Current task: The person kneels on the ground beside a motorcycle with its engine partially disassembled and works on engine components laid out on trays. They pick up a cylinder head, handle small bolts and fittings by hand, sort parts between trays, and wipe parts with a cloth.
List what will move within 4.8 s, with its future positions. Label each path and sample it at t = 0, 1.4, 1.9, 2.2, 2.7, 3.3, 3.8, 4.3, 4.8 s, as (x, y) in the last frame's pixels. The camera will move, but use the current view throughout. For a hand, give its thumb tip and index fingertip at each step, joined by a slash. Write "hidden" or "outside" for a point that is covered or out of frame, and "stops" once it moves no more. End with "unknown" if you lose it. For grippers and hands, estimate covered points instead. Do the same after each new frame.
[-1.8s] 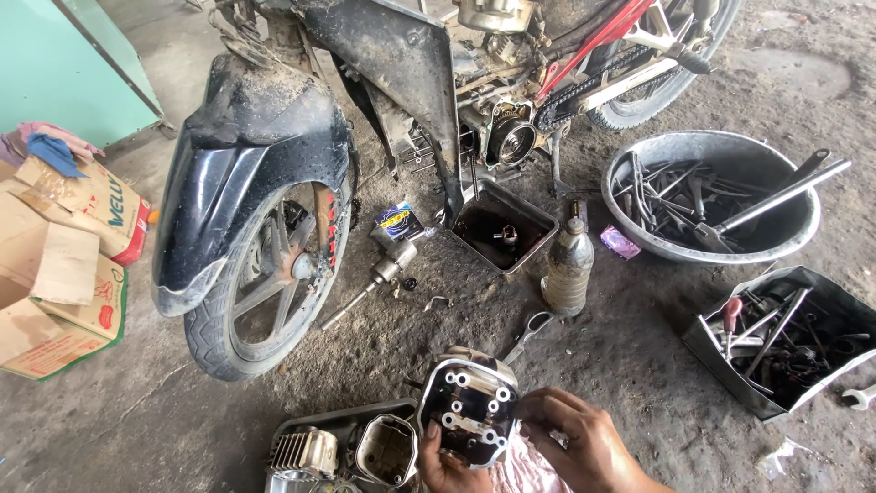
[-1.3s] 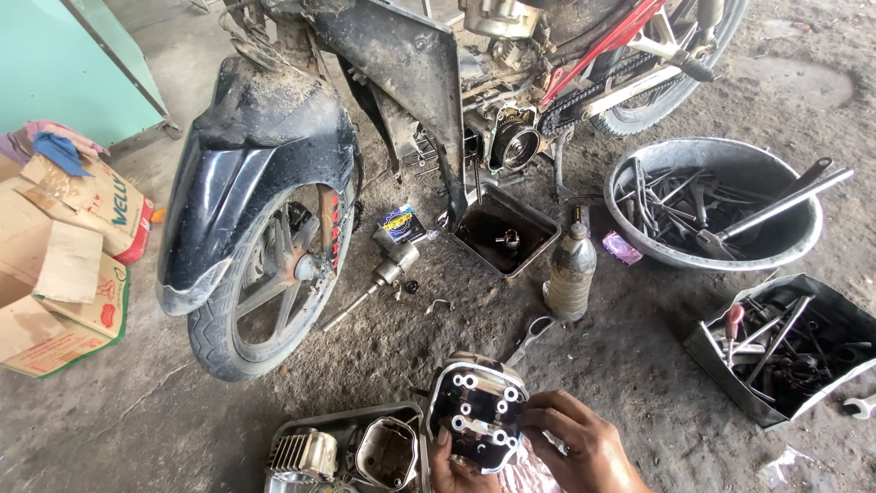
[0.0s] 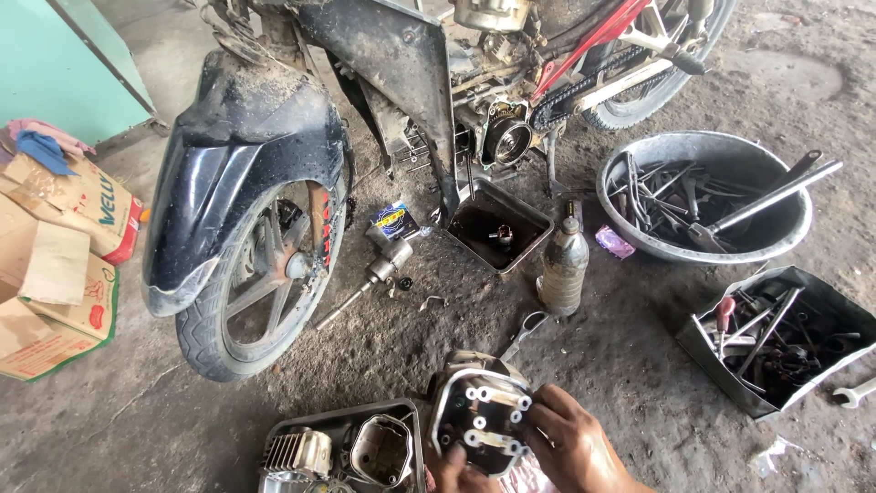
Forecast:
motorcycle cylinder head: (480, 416) (480, 422) (472, 419) (477, 422) (483, 433) (492, 451) (474, 449) (509, 477) (526, 485)
left hand: (453, 446)/(456, 408) (457, 447)/(441, 403) (467, 431)/(437, 399) (486, 436)/(461, 396) (508, 441)/(474, 407) (453, 436)/(470, 420) (424, 419)/(440, 413) (322, 423)/(326, 434) (412, 466)/(359, 420)
right hand: (522, 434)/(522, 421) (523, 435)/(525, 421) (527, 431)/(528, 409) (502, 423)/(500, 405) (520, 423)/(519, 415) (533, 410)/(519, 423) (505, 408)/(502, 416) (536, 437)/(537, 448) (554, 460)/(549, 454)

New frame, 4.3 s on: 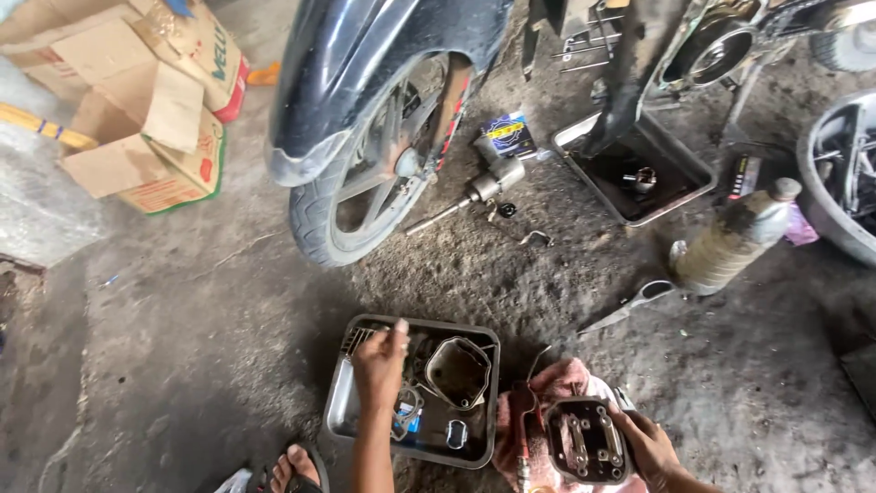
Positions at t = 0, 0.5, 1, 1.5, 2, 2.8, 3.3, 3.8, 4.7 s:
metal cylinder head cover: (457, 373) (462, 368) (470, 292) (476, 300) stops
left hand: (407, 331)/(407, 342) (484, 397)/(439, 337) (493, 314)/(452, 268) (461, 321)/(455, 321) (467, 350)/(458, 349) (422, 395)/(412, 383) (421, 391)/(405, 389) (604, 407)/(597, 400) (596, 419)/(597, 416)
right hand: (617, 407)/(610, 415) (615, 428)/(609, 419) (621, 421)/(621, 428) (632, 421)/(632, 420) (609, 411)/(609, 405) (624, 411)/(621, 404) (622, 407)/(619, 403) (615, 399)/(611, 391) (634, 410)/(630, 407)

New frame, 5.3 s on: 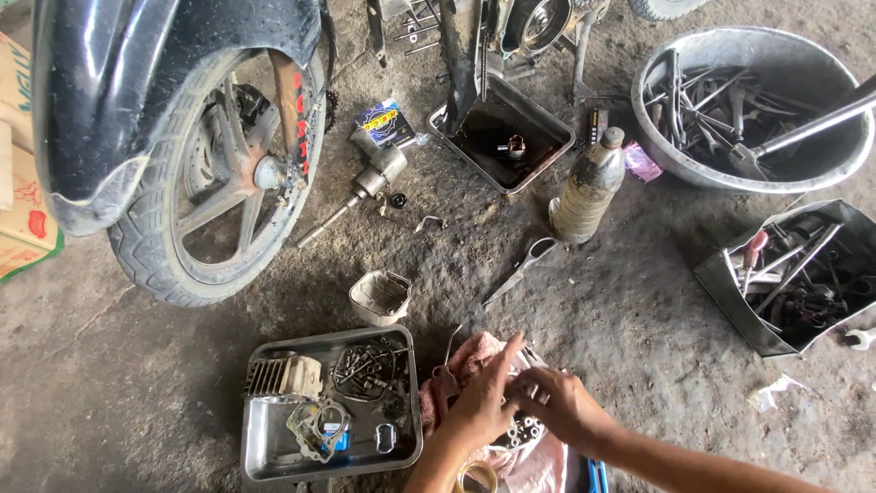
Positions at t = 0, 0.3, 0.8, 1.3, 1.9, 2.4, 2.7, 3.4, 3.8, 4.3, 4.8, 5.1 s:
left hand: (518, 403)/(514, 334) (509, 401)/(513, 336) (449, 357)/(449, 337) (375, 360)/(376, 354) (352, 359)/(349, 364) (360, 360)/(354, 359) (358, 360)/(353, 359) (351, 400)/(350, 389) (369, 398)/(364, 396) (363, 402)/(359, 399) (366, 399)/(362, 397) (360, 397)/(360, 386)
right hand: (517, 395)/(514, 389) (535, 442)/(535, 425) (544, 454)/(540, 441) (545, 450)/(548, 439) (553, 449)/(537, 439) (422, 434)/(421, 414) (393, 429)/(398, 403) (427, 388)/(431, 392) (430, 384)/(424, 394) (436, 400)/(431, 397) stops

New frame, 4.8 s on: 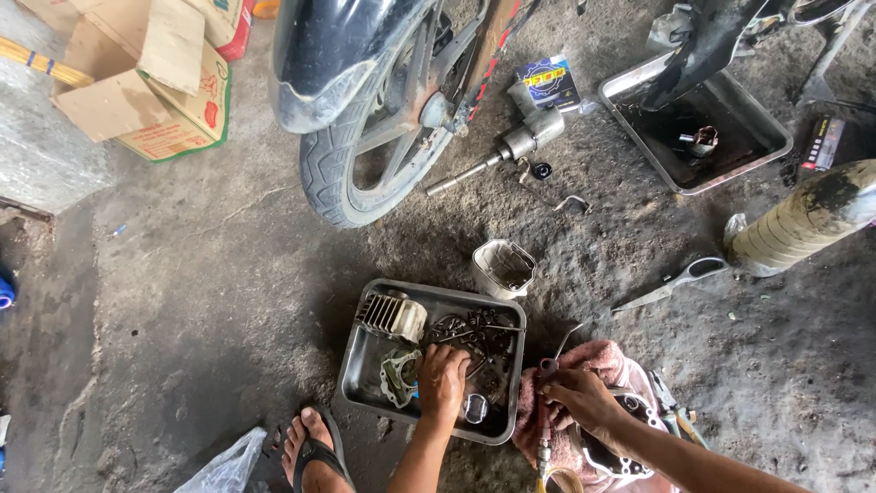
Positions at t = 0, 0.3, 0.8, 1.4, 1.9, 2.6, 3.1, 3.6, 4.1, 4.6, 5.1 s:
small metal bolt fitting: hidden hidden hidden hidden hidden (707, 389) (820, 401) (851, 407) (869, 413) outside outside
left hand: (468, 359)/(464, 356) (463, 356)/(465, 345) (460, 359)/(469, 353) (465, 345)/(469, 336) (522, 359)/(523, 362) (666, 391)/(660, 376) (794, 394)/(802, 329) (834, 407)/(842, 285) (836, 425)/outside unknown
right hand: (547, 391)/(539, 385) (548, 390)/(540, 388) (548, 393)/(542, 392) (553, 389)/(544, 388) (557, 386)/(552, 371) (756, 418)/(751, 406) (826, 416)/(830, 408) (839, 413)/(837, 401) (861, 417)/(850, 403) outside (852, 415)/(839, 406)

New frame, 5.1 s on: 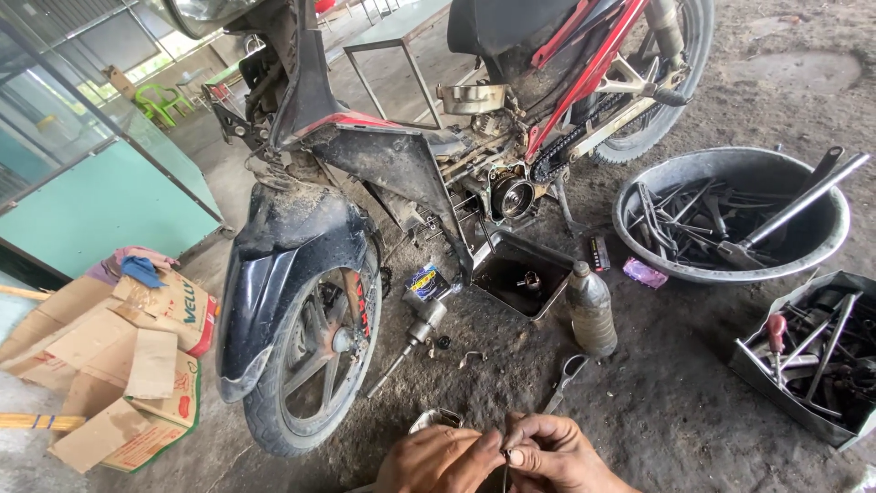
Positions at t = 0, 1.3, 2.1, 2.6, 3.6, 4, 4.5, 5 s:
small metal bolt fitting: (504, 451) (497, 433) (521, 433) (520, 434) hidden hidden (523, 443) (530, 447)
left hand: (503, 466)/(491, 432) (492, 445)/(486, 430) (514, 442)/(513, 431) (518, 442)/(509, 431) (531, 455)/(522, 444) (529, 454)/(528, 445) (519, 452)/(516, 440) (524, 453)/(521, 446)
right hand: (514, 448)/(512, 446) (512, 442)/(508, 440) (534, 443)/(531, 439) (538, 429)/(534, 435) (556, 413)/(512, 429) (553, 408)/(511, 427) (550, 443)/(520, 426) (552, 412)/(509, 427)

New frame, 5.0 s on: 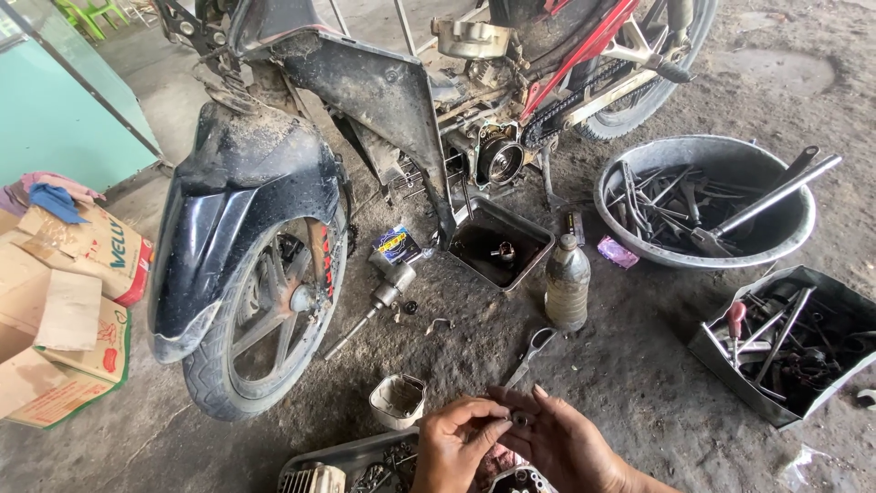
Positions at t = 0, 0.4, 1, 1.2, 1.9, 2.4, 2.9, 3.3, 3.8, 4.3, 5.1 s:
square tool container with sockets and wrenches: (787, 345) (787, 345) (787, 345) (787, 345) (787, 345) (787, 345) (787, 345) (800, 343) (787, 354) (714, 426) (714, 426)
small metal bolt fitting: (511, 416) (510, 418) (522, 432) (521, 434) (524, 426) hidden hidden hidden hidden hidden hidden
left hand: (504, 422)/(501, 415) (504, 423)/(505, 413) (514, 440)/(510, 429) (512, 445)/(509, 435) (514, 437)/(514, 421) (500, 416)/(498, 404) (513, 408)/(512, 398) (522, 399)/(521, 390) (512, 400)/(511, 394) (533, 395)/(532, 390) (526, 387)/(525, 382)
right hand: (538, 384)/(489, 396) (538, 385)/(490, 395) (534, 394)/(490, 402) (529, 400)/(485, 404) (538, 382)/(486, 399) (511, 410)/(499, 403) (595, 399)/(594, 398) (735, 411)/(738, 399) (726, 415)/(724, 427) (656, 453)/(654, 453) (670, 432)/(676, 435)

